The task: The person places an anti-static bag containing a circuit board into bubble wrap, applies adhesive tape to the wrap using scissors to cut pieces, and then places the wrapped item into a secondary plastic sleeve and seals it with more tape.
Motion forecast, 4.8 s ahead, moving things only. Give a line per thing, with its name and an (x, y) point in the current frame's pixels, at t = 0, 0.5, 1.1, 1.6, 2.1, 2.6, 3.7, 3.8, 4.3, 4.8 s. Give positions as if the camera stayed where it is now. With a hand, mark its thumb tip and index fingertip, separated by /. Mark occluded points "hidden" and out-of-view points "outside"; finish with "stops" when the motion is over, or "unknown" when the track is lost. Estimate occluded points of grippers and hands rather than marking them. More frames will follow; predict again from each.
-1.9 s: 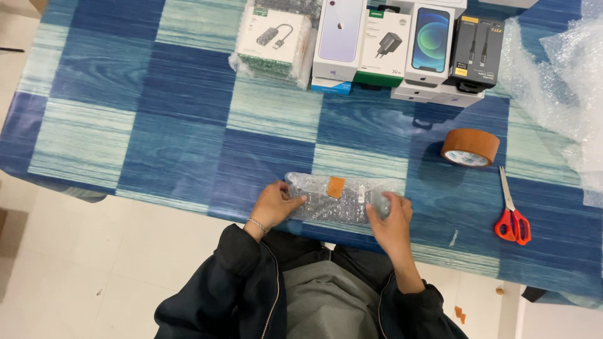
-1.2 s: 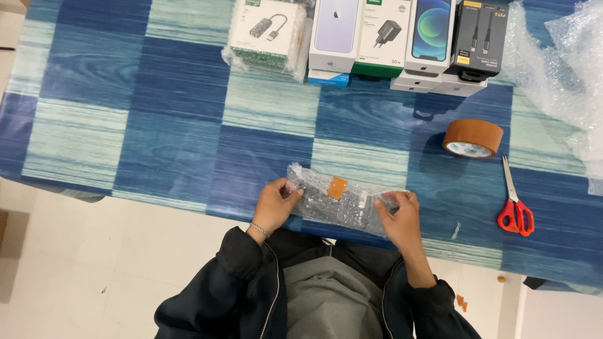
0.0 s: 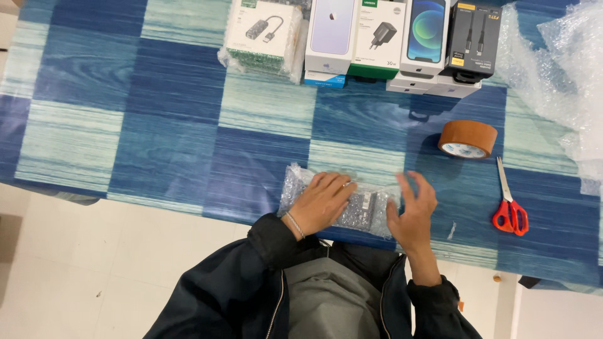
bubble-wrapped dark package: (341, 203) (342, 202) (335, 199) (334, 197) (336, 198) (343, 185) (346, 134) (341, 137) (337, 135) (340, 143)
left hand: (346, 201)/(356, 188) (329, 199)/(334, 191) (300, 196)/(282, 174) (312, 201)/(311, 188) (307, 198)/(311, 191) (304, 190)/(308, 177) (334, 154)/(349, 138) (326, 147)/(338, 137) (327, 181)/(339, 170) (320, 184)/(329, 177)
right hand: (392, 198)/(397, 175) (375, 210)/(372, 200) (337, 222)/(343, 183) (335, 223)/(339, 180) (335, 222)/(339, 180) (339, 209)/(351, 164) (387, 161)/(388, 143) (379, 177)/(374, 163) (397, 166)/(377, 139) (366, 189)/(355, 181)

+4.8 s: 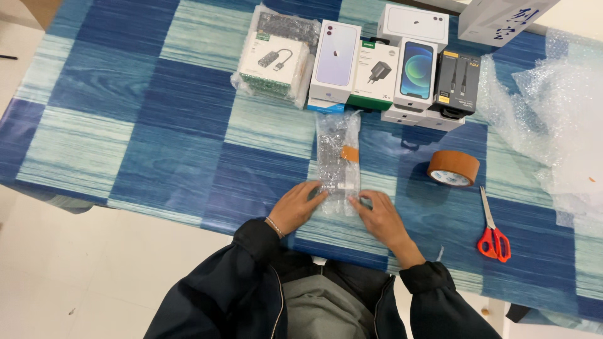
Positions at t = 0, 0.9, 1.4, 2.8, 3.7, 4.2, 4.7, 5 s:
left hand: (317, 200)/(326, 194) (324, 206)/(329, 202) (333, 207)/(336, 200) stops
right hand: (360, 207)/(350, 200) (346, 206)/(344, 204) (346, 202)/(345, 197) (341, 209)/(345, 203) (337, 213)/(341, 207) (340, 212)/(340, 203) (339, 213)/(338, 201) (342, 209)/(340, 199)

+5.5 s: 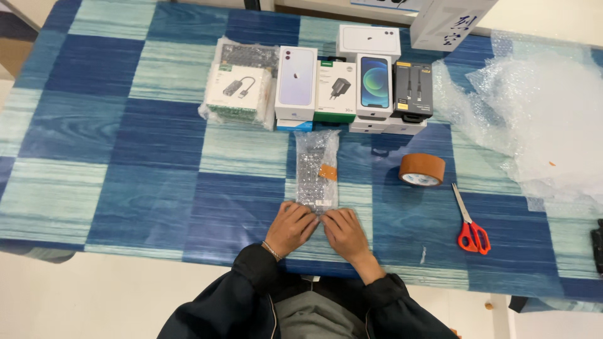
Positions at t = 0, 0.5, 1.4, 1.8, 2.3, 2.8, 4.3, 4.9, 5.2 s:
left hand: (318, 221)/(316, 218) (318, 220)/(317, 217) (302, 227)/(308, 214) (309, 215)/(310, 210) (308, 207)/(309, 201) (308, 206)/(300, 194) (307, 220)/(306, 218) (307, 219)/(308, 213) (310, 215)/(309, 214)
right hand: (325, 221)/(321, 217) (323, 223)/(321, 216) (327, 218)/(328, 215) (328, 212)/(328, 210) (329, 209)/(337, 197) (328, 208)/(340, 190) (328, 223)/(326, 217) stops

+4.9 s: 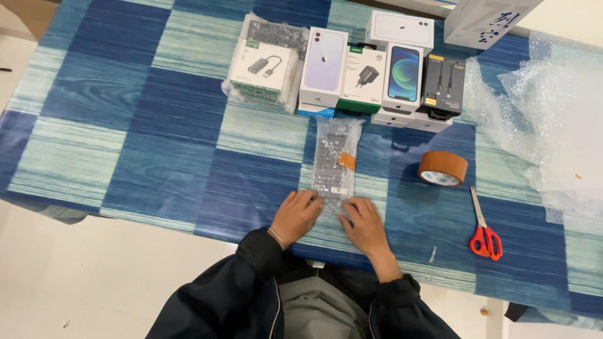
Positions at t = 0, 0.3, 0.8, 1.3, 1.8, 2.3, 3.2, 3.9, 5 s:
brown tape roll: (443, 169) (443, 169) (443, 169) (443, 169) (443, 169) (443, 168) (446, 169) (467, 184) (442, 225)
left hand: (321, 207)/(322, 202) (324, 204)/(323, 202) (326, 198)/(323, 197) (329, 196)/(328, 192) (330, 196)/(328, 185) (315, 196)/(314, 194) (322, 197)/(323, 198) (339, 203)/(342, 201) (399, 210)/(397, 206)
right hand: (340, 216)/(343, 209) (341, 216)/(343, 209) (344, 198)/(346, 192) (347, 194)/(354, 182) (349, 196)/(359, 178) (447, 183)/(467, 152) (455, 182)/(467, 155) (473, 192)/(494, 178) (461, 219)/(456, 208)

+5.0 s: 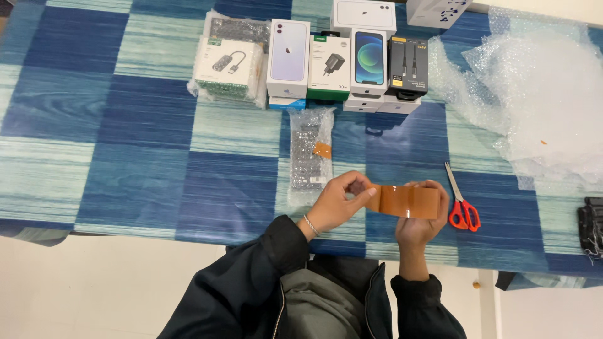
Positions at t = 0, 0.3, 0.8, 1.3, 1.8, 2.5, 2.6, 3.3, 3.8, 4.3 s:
brown tape roll: (417, 202) (411, 205) (370, 208) (366, 204) (366, 207) (366, 209) (367, 210) (357, 209) (360, 209) (363, 205)
left hand: (373, 191)/(372, 188) (361, 195)/(360, 198) (357, 202)/(355, 206) (346, 190)/(345, 194) (358, 189)/(354, 194) (369, 195)/(363, 197) (370, 196)/(363, 196) (377, 197)/(371, 201) (377, 195)/(371, 196) (379, 191)/(373, 193)
right hand: (434, 194)/(429, 184) (420, 198)/(423, 190) (360, 215)/(363, 193) (369, 209)/(380, 200) (365, 224)/(380, 204) (378, 194)/(377, 193) (379, 193)/(377, 193) (384, 203)/(390, 190) (459, 208)/(466, 201) (462, 223)/(469, 212)

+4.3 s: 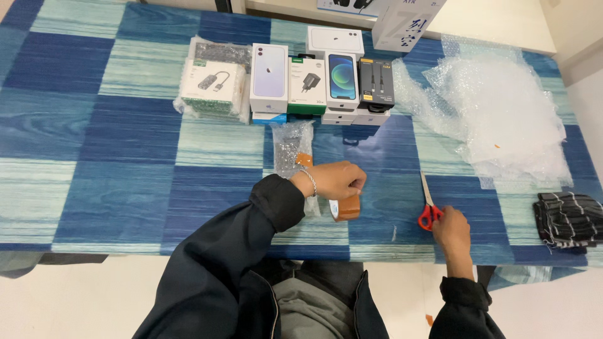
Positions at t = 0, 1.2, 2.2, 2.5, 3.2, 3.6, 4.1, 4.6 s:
brown tape roll: (345, 206) (343, 202) (337, 205) (338, 204) (339, 201) (334, 186) stops
red-handled scissors: (431, 206) (425, 191) (383, 190) (379, 188) (380, 185) (380, 180) (392, 169) (414, 187)
cut piece of brown tape: hidden hidden hidden hidden hidden (346, 174) (320, 185) (282, 205)
left hand: (358, 191)/(353, 194) (353, 188)/(349, 189) (348, 189)/(344, 190) (348, 187)/(345, 190) (349, 184)/(345, 185) (343, 170)/(339, 172) (317, 183)/(317, 184) (280, 203)/(281, 202)
right hand: (437, 223)/(442, 213) (424, 221)/(426, 187) (403, 210)/(386, 181) (397, 208)/(379, 181) (396, 199)/(378, 181) (396, 194)/(380, 180) (405, 186)/(395, 168) (409, 186)/(410, 178)

